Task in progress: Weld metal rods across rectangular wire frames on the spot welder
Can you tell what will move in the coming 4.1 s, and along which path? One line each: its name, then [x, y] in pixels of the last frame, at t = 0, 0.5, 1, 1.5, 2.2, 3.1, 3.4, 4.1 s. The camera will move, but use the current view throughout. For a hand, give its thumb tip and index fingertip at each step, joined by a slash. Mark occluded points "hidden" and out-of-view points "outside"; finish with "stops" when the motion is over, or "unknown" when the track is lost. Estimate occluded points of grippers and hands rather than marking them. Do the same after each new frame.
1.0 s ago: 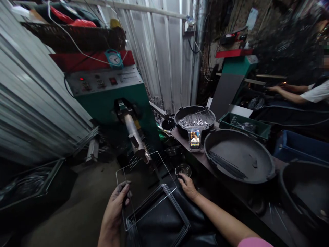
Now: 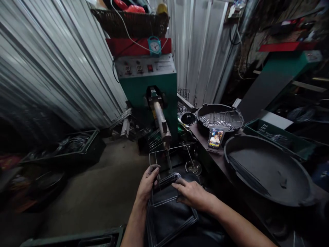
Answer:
rectangular wire frame: [172, 175] [172, 176] [172, 174] [168, 165] [164, 141] [161, 143] [161, 143] [155, 175]
small bunch of thin metal rods: [170, 199] [171, 201] [171, 197] [170, 182] [178, 147] [176, 147] [182, 153] [195, 168]
left hand: [159, 169]/[159, 168] [159, 171]/[159, 169] [159, 169]/[160, 168] [159, 161]/[157, 159] [154, 138]/[153, 139] [153, 140]/[151, 141] [153, 140]/[151, 141] [146, 170]/[145, 168]
right hand: [179, 202]/[171, 185] [180, 203]/[173, 189] [179, 198]/[173, 188] [177, 189]/[172, 173] [179, 149]/[179, 148] [176, 148]/[176, 146] [188, 158]/[191, 154] [196, 170]/[192, 168]

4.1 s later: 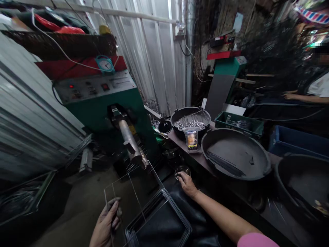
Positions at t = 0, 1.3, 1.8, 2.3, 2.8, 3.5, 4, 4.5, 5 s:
rectangular wire frame: [133, 202] [141, 209] [143, 209] [143, 208] [143, 208] [135, 183] [135, 172] [131, 167] [131, 166]
small bunch of thin metal rods: [178, 176] [153, 227] [154, 224] [155, 219] [155, 217] [151, 162] hidden hidden hidden
left hand: [119, 202]/[119, 199] [116, 212]/[119, 209] [117, 214]/[121, 210] [118, 212]/[121, 209] [120, 211]/[121, 209] [118, 182]/[118, 181] [116, 170]/[117, 170] [113, 166]/[113, 166] [113, 166]/[113, 167]
right hand: [178, 177]/[175, 176] [167, 222]/[154, 208] [169, 219]/[157, 209] [170, 216]/[158, 207] [169, 215]/[159, 207] [147, 165]/[150, 166] [144, 161]/[147, 161] [138, 156]/[142, 156] [137, 156]/[140, 156]

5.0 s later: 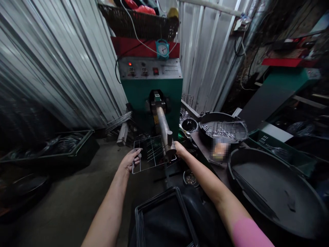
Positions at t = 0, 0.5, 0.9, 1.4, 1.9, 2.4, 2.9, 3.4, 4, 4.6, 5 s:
rectangular wire frame: [154, 154] [158, 162] [155, 147] hidden hidden hidden hidden hidden hidden hidden hidden
small bunch of thin metal rods: hidden [181, 153] [199, 184] [195, 185] [193, 194] [192, 191] [187, 194] [187, 192] [190, 195] [191, 194] [199, 191]
left hand: [142, 149]/[141, 150] [147, 158]/[147, 159] [146, 168]/[143, 167] [154, 208]/[157, 197] [158, 212]/[162, 200] [152, 213]/[157, 200] [156, 212]/[162, 201] [155, 213]/[160, 203] [151, 221]/[149, 208] [143, 228]/[143, 223] [144, 220]/[143, 221]
right hand: [165, 148]/[167, 150] [180, 151]/[179, 153] [196, 180]/[195, 181] [196, 198]/[195, 195] [195, 209]/[193, 208] [194, 207]/[192, 205] [191, 209]/[188, 206] [189, 207]/[186, 205] [191, 209]/[189, 207] [191, 208]/[189, 204] [199, 205]/[197, 197]

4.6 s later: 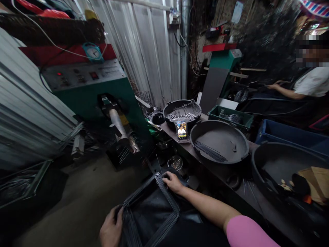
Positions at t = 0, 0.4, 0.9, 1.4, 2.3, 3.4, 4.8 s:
rectangular wire frame: [150, 209] [148, 208] [143, 182] [150, 166] [153, 165] [153, 161] [134, 136]
small bunch of thin metal rods: [161, 169] [166, 164] [140, 195] [138, 175] [136, 169] [134, 162] hidden
left hand: [121, 209]/[122, 207] [120, 203]/[122, 205] [122, 165]/[124, 169] [123, 157]/[125, 161] [136, 166]/[133, 163] unknown
right hand: [163, 179]/[162, 177] [167, 174]/[165, 169] [151, 213]/[136, 195] [145, 203]/[137, 189] [148, 198]/[139, 187] [146, 194]/[139, 183] [140, 145]/[141, 144]

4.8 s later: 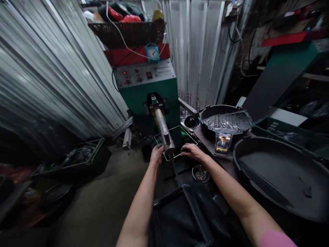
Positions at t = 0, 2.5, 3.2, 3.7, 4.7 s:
rectangular wire frame: [175, 143] hidden [171, 216] [164, 206] [182, 191]
bunch of thin metal rods: hidden [276, 176] [228, 195] [207, 187] [199, 214]
right hand: [181, 155]/[181, 153] [271, 170]/[271, 171] [227, 187]/[224, 185] [209, 197]/[205, 190] [191, 226]/[179, 208]

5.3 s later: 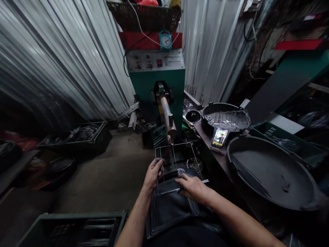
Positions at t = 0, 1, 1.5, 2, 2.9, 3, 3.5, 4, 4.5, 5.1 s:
rectangular wire frame: [177, 168] [174, 164] [175, 149] [169, 134] [166, 137] [166, 137] [165, 138] [158, 160] [155, 170] [160, 171]
bunch of thin metal rods: [189, 185] [175, 183] [180, 166] [183, 142] [203, 164] [203, 163] [203, 167] [199, 160] [169, 189] [172, 188]
left hand: [163, 160]/[163, 162] [164, 163]/[163, 162] [163, 147]/[162, 148] [159, 131]/[158, 132] [158, 133]/[157, 134] [158, 134]/[156, 134] [158, 135]/[156, 135] [150, 153]/[148, 153] [146, 163]/[145, 161] [146, 163]/[146, 163]
right hand: [181, 193]/[174, 180] [182, 192]/[176, 180] [186, 171]/[185, 167] [182, 143]/[184, 144] [202, 165]/[200, 165] [202, 166]/[201, 165] [202, 163]/[200, 163] [198, 168]/[196, 164] [185, 197]/[176, 177] [183, 187]/[176, 180]

